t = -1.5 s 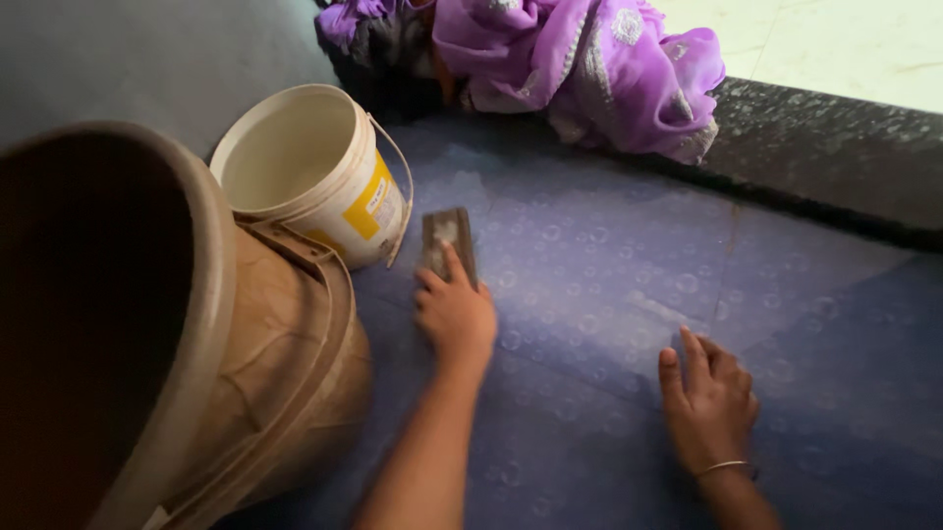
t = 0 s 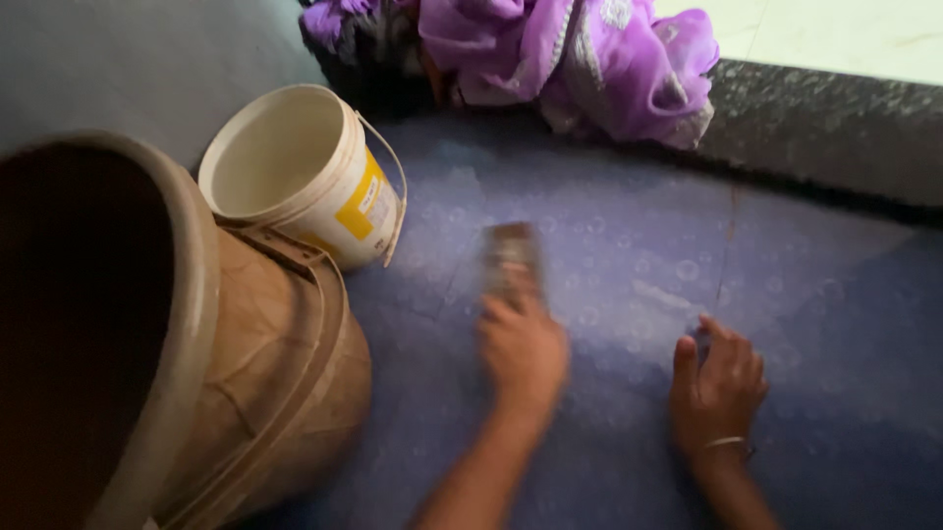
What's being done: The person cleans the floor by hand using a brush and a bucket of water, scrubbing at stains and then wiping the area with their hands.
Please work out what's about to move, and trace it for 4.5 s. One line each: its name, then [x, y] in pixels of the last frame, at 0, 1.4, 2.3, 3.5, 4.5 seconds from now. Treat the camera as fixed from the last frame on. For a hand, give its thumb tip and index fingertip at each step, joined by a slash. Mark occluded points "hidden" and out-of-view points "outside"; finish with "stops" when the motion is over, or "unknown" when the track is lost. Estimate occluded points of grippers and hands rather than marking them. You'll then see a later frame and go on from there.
brown rectangular scrub brush: [513, 268] [519, 264] [592, 253] [779, 315] [506, 431]
left hand: [542, 317]/[506, 263] [553, 317]/[516, 264] [605, 385]/[545, 304] [514, 320]/[516, 315] [502, 280]/[487, 295]
right hand: [684, 343]/[706, 322] [674, 350]/[716, 307] [569, 280]/[611, 227] [727, 341]/[764, 276] [519, 486]/[496, 400]

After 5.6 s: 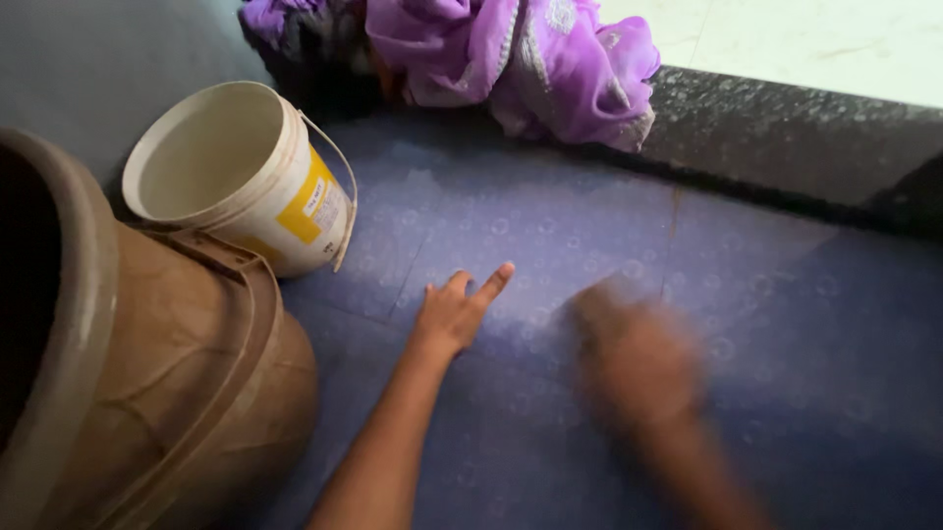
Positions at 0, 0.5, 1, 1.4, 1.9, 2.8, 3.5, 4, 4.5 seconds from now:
brown rectangular scrub brush: [601, 317] [771, 254] [743, 278] [719, 299] [633, 280] [518, 254] hidden hidden [500, 462]
left hand: [509, 267]/[468, 272] [510, 284]/[471, 289] [515, 288]/[480, 296] [539, 291]/[498, 278] [554, 290]/[509, 259] [576, 290]/[530, 264] [603, 295]/[552, 264] [623, 366]/[559, 308] [492, 402]/[494, 390]
right hand: [602, 345]/[603, 322] [737, 274]/[802, 241] [445, 445]/[449, 430] [679, 309]/[719, 264] [457, 398]/[462, 355] [485, 296]/[497, 258] [411, 352]/[426, 306] [531, 353]/[559, 302] [479, 484]/[501, 403]

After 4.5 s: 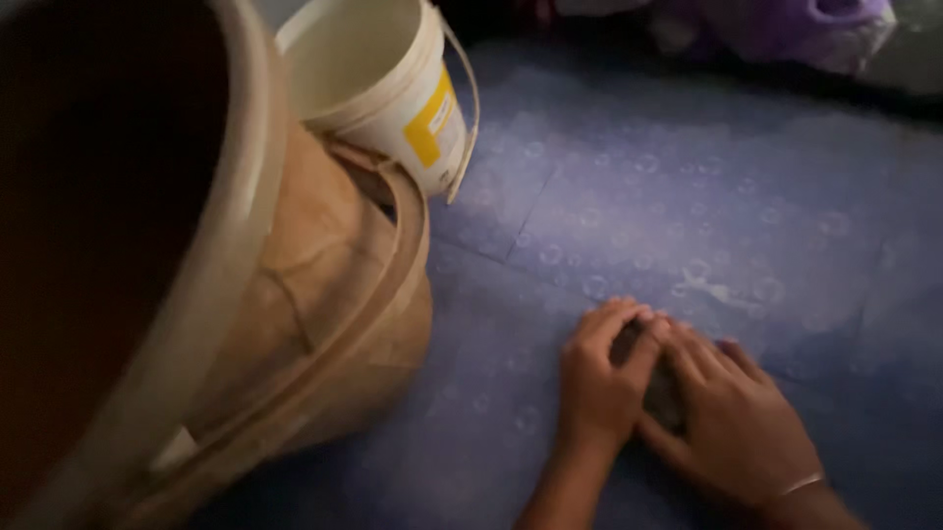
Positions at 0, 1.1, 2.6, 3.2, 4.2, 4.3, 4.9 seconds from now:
brown rectangular scrub brush: [653, 377] [689, 430] [691, 262] [693, 259] [708, 440] [699, 349] [705, 409]
left hand: [649, 303]/[639, 295] [643, 361]/[635, 365] [682, 195]/[624, 142] [675, 192]/[630, 160] [681, 346]/[636, 294] [683, 262]/[635, 213] [687, 314]/[645, 261]
right hand: [620, 402]/[651, 309] [725, 350]/[754, 366] [709, 190]/[733, 150] [718, 193]/[758, 158] [710, 346]/[721, 290] [709, 277]/[720, 226] [704, 323]/[726, 265]

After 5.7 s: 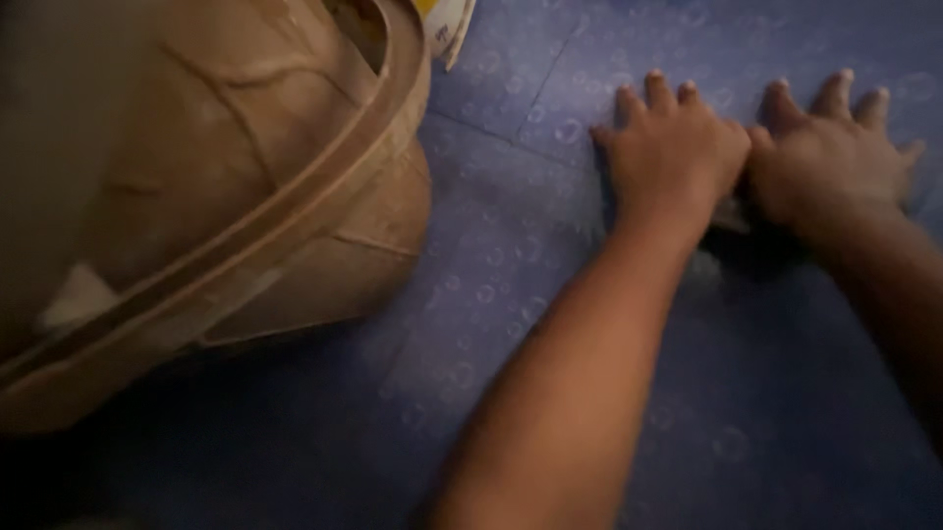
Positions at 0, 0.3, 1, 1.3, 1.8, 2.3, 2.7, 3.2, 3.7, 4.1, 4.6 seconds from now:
brown rectangular scrub brush: [731, 209] [741, 342] [744, 401] [735, 223] [740, 371] [751, 375] [752, 198] [735, 356] [743, 409] [749, 222] [710, 328]
left hand: [725, 115]/[681, 74] [739, 243]/[688, 183] [734, 271]/[683, 209] [726, 134]/[686, 94] [740, 255]/[693, 192] [766, 260]/[709, 195] [786, 121]/[721, 68] [748, 249]/[701, 184] [741, 281]/[705, 227] [749, 128]/[715, 80] [706, 227]/[678, 169]
right hand: [754, 128]/[785, 78] [751, 252]/[780, 185] [746, 284]/[778, 210] [745, 154]/[774, 95] [749, 262]/[776, 197] [770, 272]/[787, 211] [782, 117]/[804, 69] [752, 259]/[778, 190] [762, 309]/[792, 237] [773, 148]/[794, 97] [734, 243]/[754, 179]

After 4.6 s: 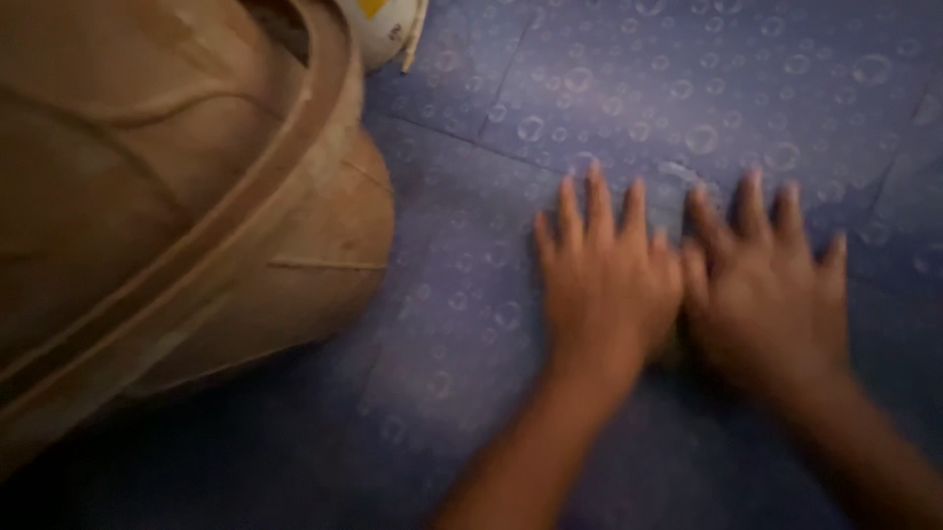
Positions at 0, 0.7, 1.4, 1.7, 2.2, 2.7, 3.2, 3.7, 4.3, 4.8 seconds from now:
brown rectangular scrub brush: [673, 342] [662, 370] [684, 299] [691, 257] [690, 186] [680, 334] [703, 395] [690, 251] [681, 200] [674, 281]
left hand: [661, 243]/[631, 186] [646, 251]/[613, 195] [666, 197]/[623, 137] [690, 159]/[625, 85] [688, 84]/outside [668, 220]/[595, 122] [688, 264]/[641, 206] [675, 142]/[633, 100] [663, 109]/[616, 67] [658, 170]/[609, 125]
right hand: [690, 256]/[705, 191] [675, 264]/[692, 202] [699, 215]/[719, 160] [696, 169]/[737, 100] [694, 90]/outside [669, 228]/[749, 132] [690, 282]/[729, 207] [686, 163]/[734, 104] [676, 127]/[746, 66] [674, 188]/[746, 125]

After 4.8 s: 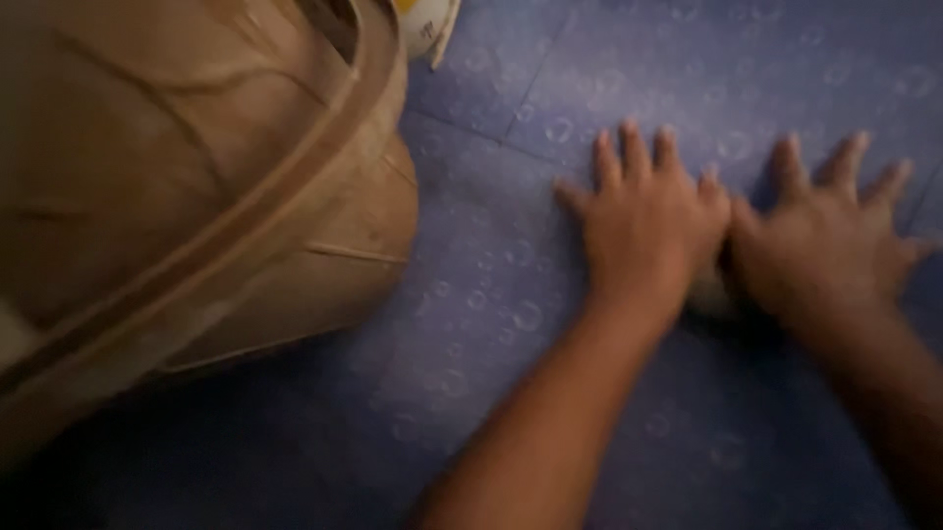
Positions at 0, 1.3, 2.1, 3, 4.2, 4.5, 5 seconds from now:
brown rectangular scrub brush: [713, 289] [712, 378] [716, 263] [738, 206] [719, 259] [733, 309] [734, 199]
left hand: [706, 175]/[656, 127] [706, 257]/[665, 202] [710, 156]/[670, 105] [732, 97]/[679, 54] [707, 152]/[671, 106] [725, 198]/[682, 152] [714, 111]/[676, 61]
right hand: [720, 194]/[799, 133] [720, 269]/[780, 203] [732, 172]/[794, 110] [750, 131]/[783, 78] [726, 168]/[786, 110] [747, 214]/[789, 153] [737, 124]/[805, 62]

